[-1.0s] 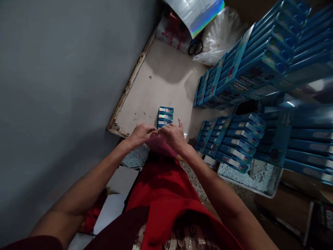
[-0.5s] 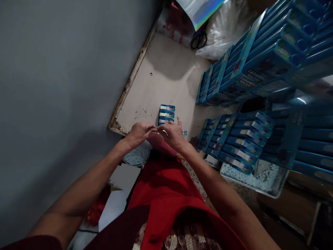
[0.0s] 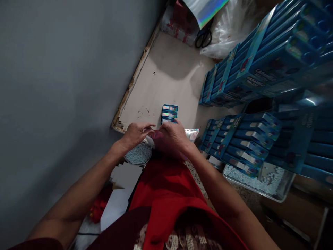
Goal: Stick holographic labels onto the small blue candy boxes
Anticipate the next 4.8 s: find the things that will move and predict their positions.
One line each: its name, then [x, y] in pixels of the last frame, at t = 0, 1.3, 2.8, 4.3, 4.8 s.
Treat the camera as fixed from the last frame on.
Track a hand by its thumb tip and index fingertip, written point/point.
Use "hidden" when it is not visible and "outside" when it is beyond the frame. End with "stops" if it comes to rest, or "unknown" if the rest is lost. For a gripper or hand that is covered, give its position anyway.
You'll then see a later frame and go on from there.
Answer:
holographic label sheet: [169, 142] [184, 126] [157, 114] [145, 105] [145, 105]
left hand: [153, 131]/[155, 128] [171, 103]/[165, 105] [131, 83]/[131, 84] [160, 139]/[157, 140] [159, 138]/[156, 140]
right hand: [160, 131]/[161, 133] [180, 101]/[178, 102] [167, 137]/[166, 140] [169, 139]/[170, 144] [168, 139]/[168, 143]

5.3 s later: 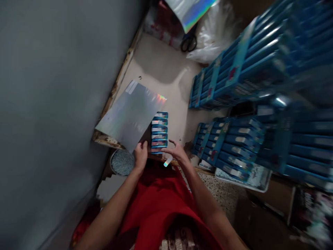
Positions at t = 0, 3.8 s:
left hand: [150, 140]/[149, 143] [174, 88]/[173, 83]

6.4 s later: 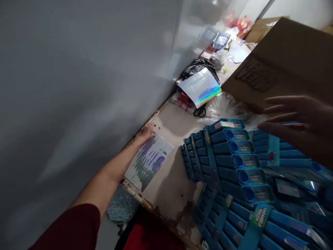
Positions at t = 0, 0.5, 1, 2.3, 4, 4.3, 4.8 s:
holographic label sheet: [148, 161] [143, 159] [138, 160] [145, 173] [150, 170] [162, 168] [162, 168]
small holographic label: hidden hidden hidden hidden [148, 156] [150, 161] [186, 194]
left hand: [157, 135]/[157, 129] [151, 135]/[148, 134] [139, 133]/[138, 132] [136, 144]/[135, 146] [138, 145]/[139, 144] [139, 151]/[149, 155] [180, 184]/[172, 184]

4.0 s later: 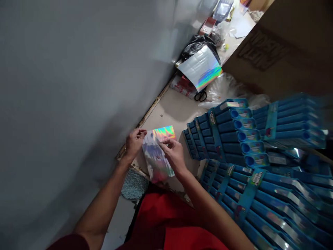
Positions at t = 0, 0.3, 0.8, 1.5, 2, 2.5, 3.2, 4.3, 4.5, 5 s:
holographic label sheet: [159, 154] [169, 151] [169, 151] [169, 151] [169, 151] [169, 151] [169, 151] [171, 153] [170, 152] [168, 153]
small holographic label: [158, 141] [163, 144] [200, 165] [233, 113] [231, 114] [234, 114] stops
small holographic label: hidden hidden hidden hidden [252, 122] [270, 121] [244, 123] [238, 125] stops
left hand: [146, 132]/[146, 131] [150, 136]/[158, 139] [194, 158]/[186, 160] [229, 112]/[222, 120] [227, 115]/[218, 120] [251, 121]/[234, 118] [247, 123]/[232, 128] [160, 138]/[156, 130] [159, 138]/[157, 133] [153, 136]/[154, 135]
right hand: [159, 145]/[160, 146] [166, 148]/[168, 150] [214, 169]/[212, 174] [240, 112]/[244, 114] [236, 112]/[252, 114] [257, 99]/[275, 104] [248, 121]/[259, 110] unknown

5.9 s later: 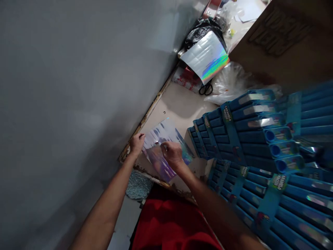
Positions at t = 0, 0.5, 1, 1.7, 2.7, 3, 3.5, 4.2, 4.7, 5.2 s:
small holographic label: [158, 144] [189, 160] [285, 141] [268, 133] stops
small holographic label: hidden [193, 186] [305, 170] [277, 155] [286, 157] [276, 149] [264, 146] [274, 151] stops
left hand: [145, 136]/[145, 134] [183, 157]/[182, 155] [273, 140]/[261, 145] [261, 134]/[241, 137] [293, 163]/[273, 169] [286, 156]/[267, 163] [262, 149]/[246, 155] [151, 135]/[149, 134] [147, 135]/[146, 136] [145, 137]/[144, 138]
right hand: [162, 146]/[162, 148] [196, 166]/[195, 168] [311, 138]/[301, 142] [276, 131]/[287, 127] [328, 156]/[324, 142] [300, 146]/[312, 137] [283, 142]/[292, 139] [179, 165]/[177, 165] [153, 136]/[146, 130] [156, 143]/[153, 142]

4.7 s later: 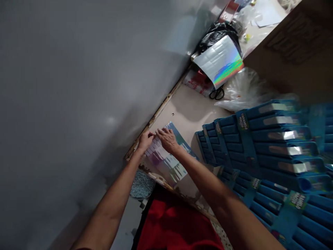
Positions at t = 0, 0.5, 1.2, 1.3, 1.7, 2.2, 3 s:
holographic label sheet: [168, 155] [168, 155] [167, 156] [168, 155] [169, 155] [168, 154] [179, 149]
left hand: [155, 136]/[154, 137] [153, 138]/[151, 139] [155, 138]/[154, 138] [156, 137]/[155, 138] [156, 137]/[155, 138] [154, 135]/[153, 135] [212, 172]/[204, 172]
right hand: [161, 137]/[155, 132] [163, 145]/[160, 143] [165, 142]/[161, 141] [165, 142]/[165, 143] [163, 139]/[158, 135] [163, 139]/[164, 142] [232, 184]/[228, 187]

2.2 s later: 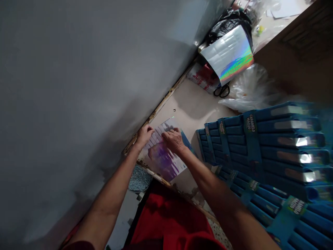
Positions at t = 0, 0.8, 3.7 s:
holographic label sheet: [168, 151] [180, 147] [180, 147]
left hand: [154, 131]/[153, 131] [214, 175]/[205, 174] unknown
right hand: [163, 136]/[164, 139] [236, 190]/[231, 192] [312, 132]/[297, 113]

